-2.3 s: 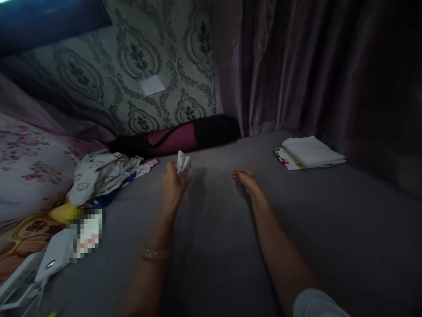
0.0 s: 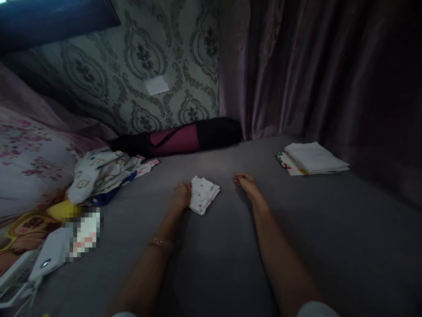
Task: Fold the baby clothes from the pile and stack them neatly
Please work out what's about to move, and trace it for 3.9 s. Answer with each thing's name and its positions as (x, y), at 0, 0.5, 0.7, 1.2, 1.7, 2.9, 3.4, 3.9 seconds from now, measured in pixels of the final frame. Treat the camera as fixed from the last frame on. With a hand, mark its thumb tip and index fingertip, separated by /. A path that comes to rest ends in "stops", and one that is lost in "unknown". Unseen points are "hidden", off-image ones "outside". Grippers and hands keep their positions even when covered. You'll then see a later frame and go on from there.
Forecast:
small white speckled baby garment: (204, 195) (201, 198) (203, 197) (213, 198) (216, 202) hidden (358, 194) (365, 198)
left hand: (191, 185)/(187, 189) (199, 189)/(197, 188) (202, 190)/(200, 185) (208, 197)/(204, 185) (211, 198)/(209, 190) unknown
right hand: (238, 176)/(235, 176) (235, 177)/(233, 177) (228, 175)/(228, 179) (222, 171)/(210, 186) (218, 202)/(220, 197) unknown

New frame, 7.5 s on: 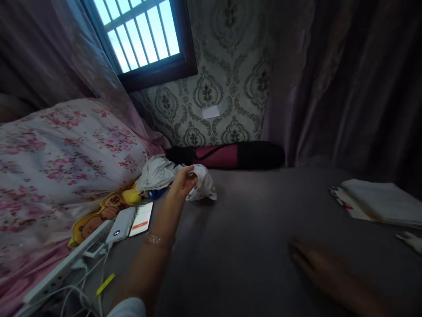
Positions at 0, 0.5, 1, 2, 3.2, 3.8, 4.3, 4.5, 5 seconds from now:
lion-print long-sleeve baby shirt: (200, 183) (233, 200) (243, 205) (260, 221) (256, 220) (256, 206) (260, 189) (266, 193) (259, 183)
left hand: (195, 168)/(192, 166) (240, 189)/(238, 187) (236, 191)/(233, 192) (249, 216)/(245, 198) (232, 205)/(231, 206) (224, 180)/(224, 180) (225, 154)/(223, 154) (232, 151)/(229, 153) (231, 148)/(228, 150)
right hand: (292, 255)/(286, 244) (244, 221)/(245, 214) (258, 211)/(260, 208) (280, 204)/(277, 197) (286, 206)/(281, 203) (298, 189)/(294, 187) (309, 156)/(304, 156) (306, 153)/(302, 153) (304, 152)/(299, 147)

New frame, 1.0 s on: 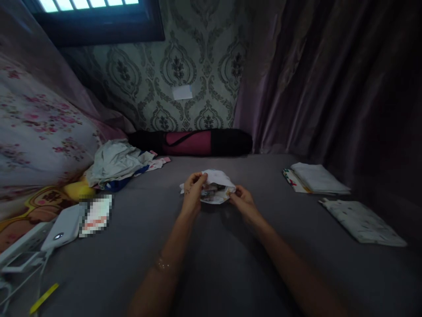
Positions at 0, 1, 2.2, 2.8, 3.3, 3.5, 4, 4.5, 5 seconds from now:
lion-print long-sleeve baby shirt: (213, 188) (228, 200) (224, 200) (224, 187) (228, 171) (233, 175) (228, 166) (228, 168) (226, 170)
left hand: (207, 175)/(204, 176) (218, 197)/(216, 181) (202, 188)/(202, 190) (194, 164)/(194, 165) (194, 135)/(193, 136) (201, 133)/(199, 135) (201, 130)/(199, 132) (199, 139)/(199, 142) (193, 133)/(194, 135)
right hand: (227, 193)/(228, 190) (245, 184)/(243, 179) (250, 185)/(247, 183) (260, 170)/(257, 168) (270, 138)/(267, 140) (268, 136)/(265, 137) (267, 136)/(264, 132) (265, 138)/(259, 139) (263, 138)/(263, 137)

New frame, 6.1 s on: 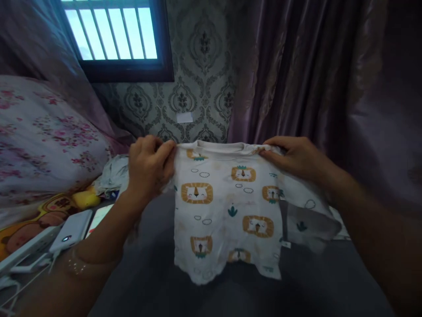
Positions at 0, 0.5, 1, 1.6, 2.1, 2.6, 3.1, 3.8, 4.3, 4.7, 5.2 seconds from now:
lion-print long-sleeve baby shirt: (226, 210) (220, 233) (220, 226) (215, 214) (214, 214) (215, 208) (217, 205) (215, 208) stops
left hand: (176, 153)/(174, 148) (196, 191)/(195, 192) (195, 191)/(195, 192) (196, 182)/(195, 184) (196, 184)/(197, 181) (229, 191)/(232, 191) (234, 191)/(234, 191) (235, 193)/(235, 194) (236, 192)/(233, 195) (237, 193)/(236, 190) (239, 193)/(238, 190)
right hand: (263, 154)/(260, 153) (239, 192)/(240, 193) (235, 193)/(237, 193) (231, 187)/(234, 187) unknown

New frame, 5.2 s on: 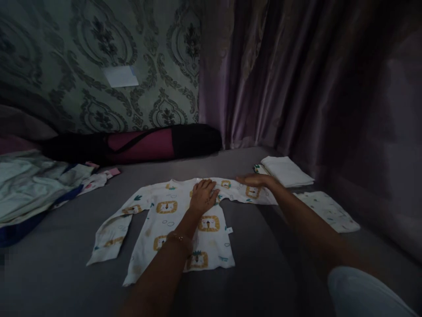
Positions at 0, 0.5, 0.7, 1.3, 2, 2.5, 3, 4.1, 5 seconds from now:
left hand: (217, 191)/(217, 184) (220, 193)/(217, 182) (222, 194)/(217, 182) (221, 196)/(217, 183) (222, 198)/(216, 184) (221, 192)/(216, 181) (150, 228)/(151, 222) (128, 266)/(129, 249) (111, 252)/(114, 250)
right hand: (235, 181)/(241, 185) (262, 175)/(263, 175) (264, 178)/(265, 177) (232, 186)/(227, 180) (249, 196)/(248, 187) (255, 197)/(252, 187) (249, 201)/(246, 189) (222, 246)/(227, 248) (222, 237)/(222, 238)

